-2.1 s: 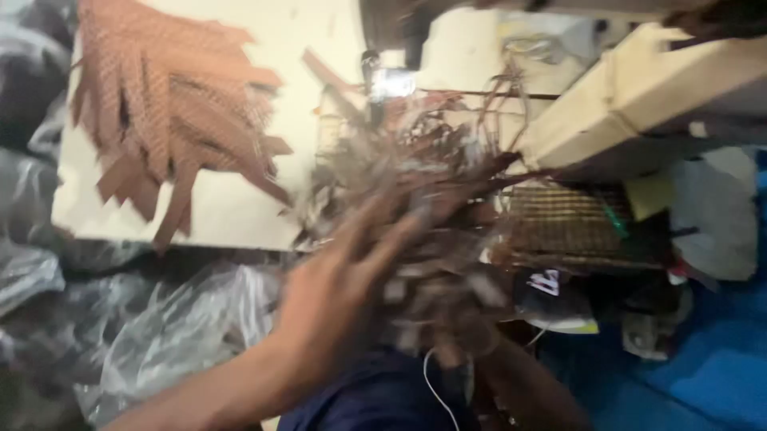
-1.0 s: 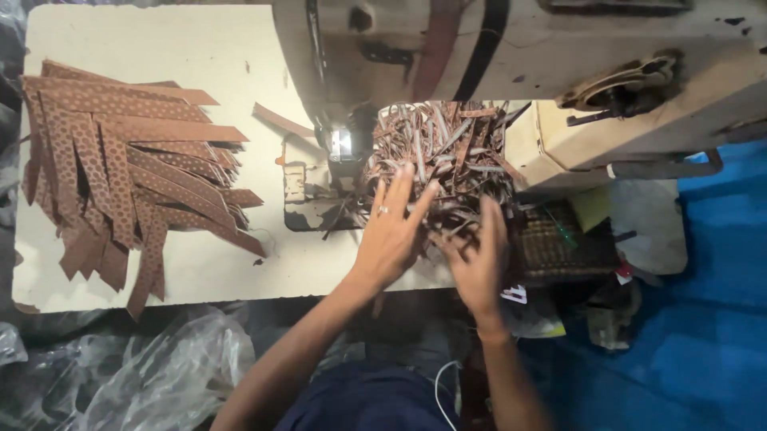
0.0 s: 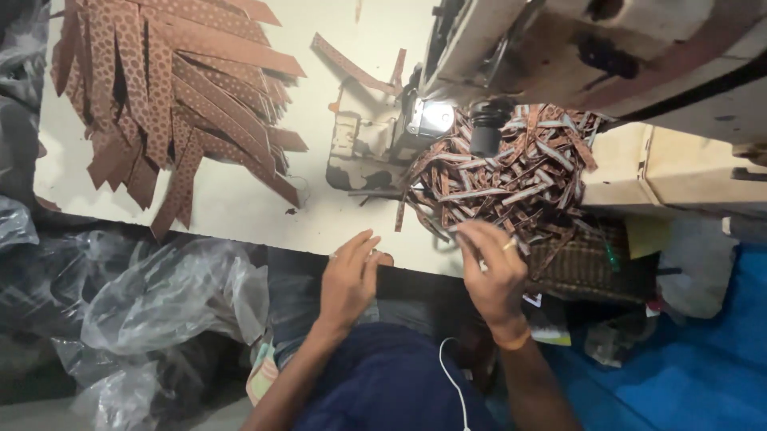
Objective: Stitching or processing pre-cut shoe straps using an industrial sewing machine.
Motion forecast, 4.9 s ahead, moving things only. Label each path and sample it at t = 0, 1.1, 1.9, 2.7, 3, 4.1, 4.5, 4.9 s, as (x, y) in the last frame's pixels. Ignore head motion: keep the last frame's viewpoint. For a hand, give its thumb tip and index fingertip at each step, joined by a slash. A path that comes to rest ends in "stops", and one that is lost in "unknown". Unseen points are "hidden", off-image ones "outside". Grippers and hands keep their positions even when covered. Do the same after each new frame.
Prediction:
red thread snips: hidden hidden (421, 186) hidden hidden (426, 214) (414, 208) (359, 231)
thin brown strip with grey backing: (400, 213) (259, 223) (397, 251) (354, 241) (306, 228) (334, 213) (353, 215) (351, 217)
left hand: (376, 256)/(375, 238) (249, 232)/(264, 230) (405, 250)/(402, 219) (344, 243)/(349, 234) (297, 241)/(302, 233) (317, 230)/(324, 229) (330, 226)/(341, 220) (335, 224)/(334, 223)
right hand: (460, 240)/(463, 228) (390, 214)/(384, 196) (465, 174)/(470, 164) (410, 210)/(406, 197) (407, 210)/(398, 192) (412, 205)/(421, 189) (404, 210)/(421, 187) (357, 233)/(361, 226)

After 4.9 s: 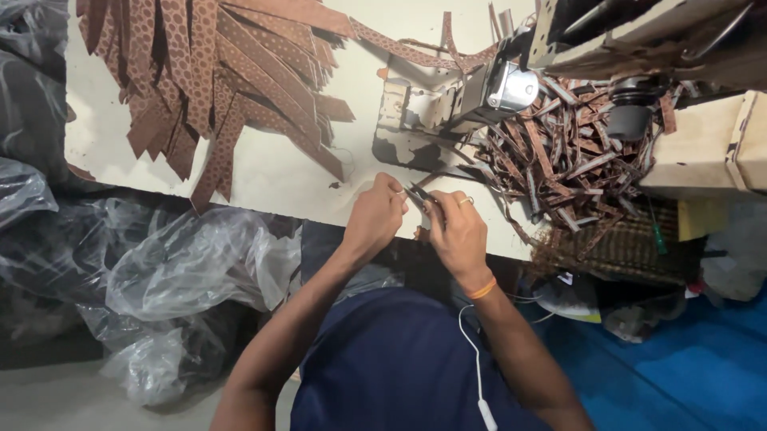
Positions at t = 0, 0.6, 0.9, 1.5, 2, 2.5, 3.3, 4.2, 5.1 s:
red thread snips: (428, 202) (428, 203) (426, 209) (424, 201) (424, 198) (459, 187) (490, 194) stops
thin brown strip with grey backing: (415, 187) (398, 206) (403, 200) (401, 198) (400, 196) (406, 193) (397, 193) hidden (506, 235)
spotted brown V-shaped strap: (229, 132) (229, 132) (229, 132) (229, 132) (229, 132) (229, 132) (229, 132) (371, 198) (477, 236)
left hand: (400, 194)/(396, 193) (378, 219)/(373, 217) (384, 214)/(374, 211) (385, 213)/(373, 210) (383, 213)/(373, 212) (384, 213)/(373, 210) (391, 252)/(392, 239) (342, 201)/(345, 191) (456, 240)/(483, 216)
right hand: (428, 204)/(432, 197) (427, 199)/(435, 199) (421, 206)/(428, 207) (416, 195)/(424, 197) (412, 194)/(424, 198) (447, 183)/(455, 180) (379, 207)/(405, 207) (390, 203)/(391, 183) (486, 233)/(476, 234)

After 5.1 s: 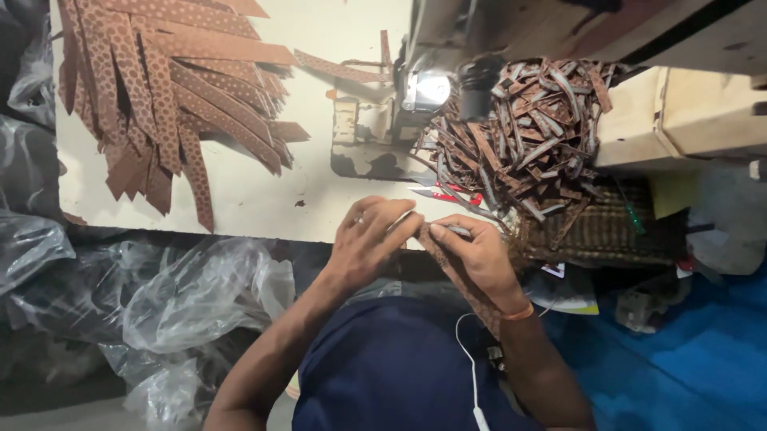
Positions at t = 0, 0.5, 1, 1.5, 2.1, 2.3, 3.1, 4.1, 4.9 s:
thin brown strip with grey backing: (455, 230) (446, 216) (449, 189) (406, 196) (385, 210) (393, 226) (410, 219) (413, 221) (422, 93)
spotted brown V-shaped strap: (429, 235) (399, 208) (295, 216) (406, 222) (390, 194) (400, 207) (416, 249) (417, 253) (417, 141)
left hand: (401, 240)/(417, 213) (314, 249)/(302, 233) (279, 213)/(291, 213) (389, 223)/(397, 205) (365, 187)/(375, 182) (379, 203)/(388, 193) (400, 253)/(408, 226) (404, 256)/(398, 243) (407, 125)/(390, 101)
right hand: (435, 231)/(427, 233) (420, 215)/(414, 213) (438, 204)/(419, 199) (413, 224)/(399, 227) (392, 244)/(390, 226) (393, 255)/(377, 245) (413, 228)/(413, 218) (414, 203)/(431, 193) (407, 151)/(406, 100)

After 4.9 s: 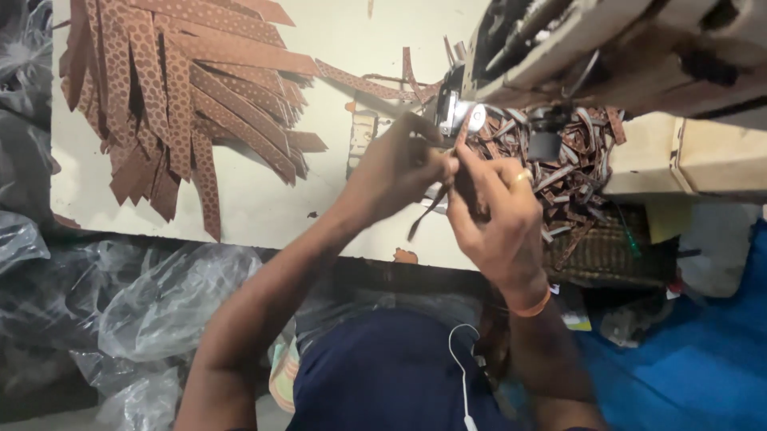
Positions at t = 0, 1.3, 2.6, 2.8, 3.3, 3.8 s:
red thread snips: (458, 221) (458, 221) (458, 221) (461, 223) (450, 227) (440, 230)
spotted brown V-shaped strap with loop: (378, 89) (378, 89) (422, 90) (414, 99) (412, 85) (398, 78)
thin brown strip with grey backing: (463, 132) (452, 46) (483, 117) stops
spotted brown V-shaped strap: (449, 174) (453, 111) (461, 153) (457, 147) stops
left hand: (450, 163)/(431, 138) (440, 119)/(435, 91) (462, 170)/(432, 121) (459, 174)/(436, 123) (461, 170)/(436, 119) (442, 171)/(416, 118)
right hand: (454, 191)/(462, 145) (454, 133)/(465, 98) (521, 218)/(521, 200) (459, 229)/(463, 212) (447, 222)/(445, 213) (430, 228)/(433, 213)

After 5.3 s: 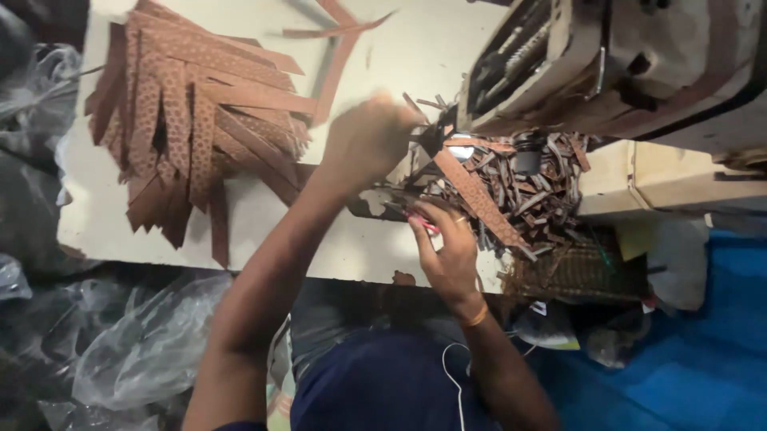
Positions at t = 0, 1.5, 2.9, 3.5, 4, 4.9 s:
red thread snips: (422, 221) (421, 212) (397, 266) (418, 257) (397, 269) (450, 241)
spotted brown V-shaped strap: (451, 165) (429, 84) (403, 147) stops
thin brown strip with grey backing: hidden (466, 247) (402, 251) (394, 247) (393, 245) (378, 254)
left hand: (400, 125)/(416, 123) (423, 93)/(424, 111) (366, 281)/(376, 257) (369, 281)/(375, 256) (368, 282)/(375, 258) (339, 251)/(350, 241)
right hand: (414, 223)/(422, 203) (548, 243)/(558, 223) (406, 271)/(410, 267) (412, 268)/(415, 271) (413, 269)/(417, 270) (381, 267)/(381, 255)

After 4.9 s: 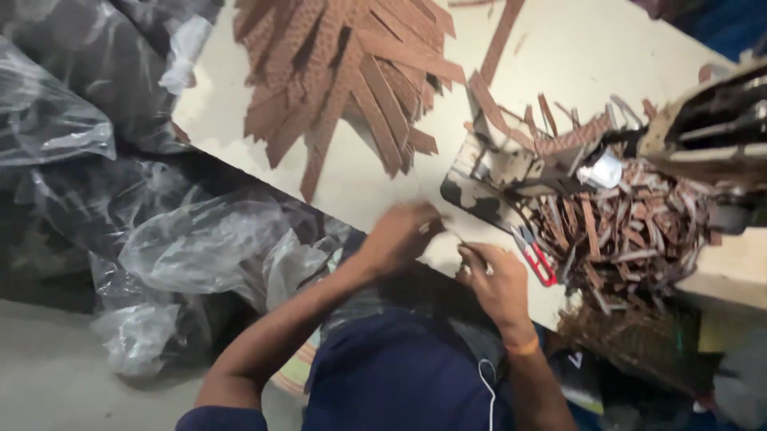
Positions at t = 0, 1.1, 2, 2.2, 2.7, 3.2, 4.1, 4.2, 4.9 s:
thin brown strip with grey backing: (463, 244) hidden (541, 245) (510, 245) (512, 248) (494, 258) (515, 274) (513, 274) (508, 272)
spotted brown V-shaped strap: (358, 43) (495, 264) (473, 253) (504, 271) (507, 274) (501, 253) (499, 298) stops
left hand: (424, 226)/(438, 221) (479, 263)/(487, 250) (481, 252)/(483, 257) (499, 265)/(499, 263) (498, 265)/(504, 260) (495, 241)/(500, 238) (495, 299)/(500, 282) (496, 299)/(497, 281) (492, 304)/(488, 287)
right hand: (463, 258)/(466, 246) (511, 280)/(499, 283) (538, 273)/(540, 248) (511, 274)/(495, 261) (515, 280)/(497, 262) (489, 302)/(483, 292) (520, 279)/(519, 274) (518, 276)/(529, 267) (516, 271)/(535, 262)

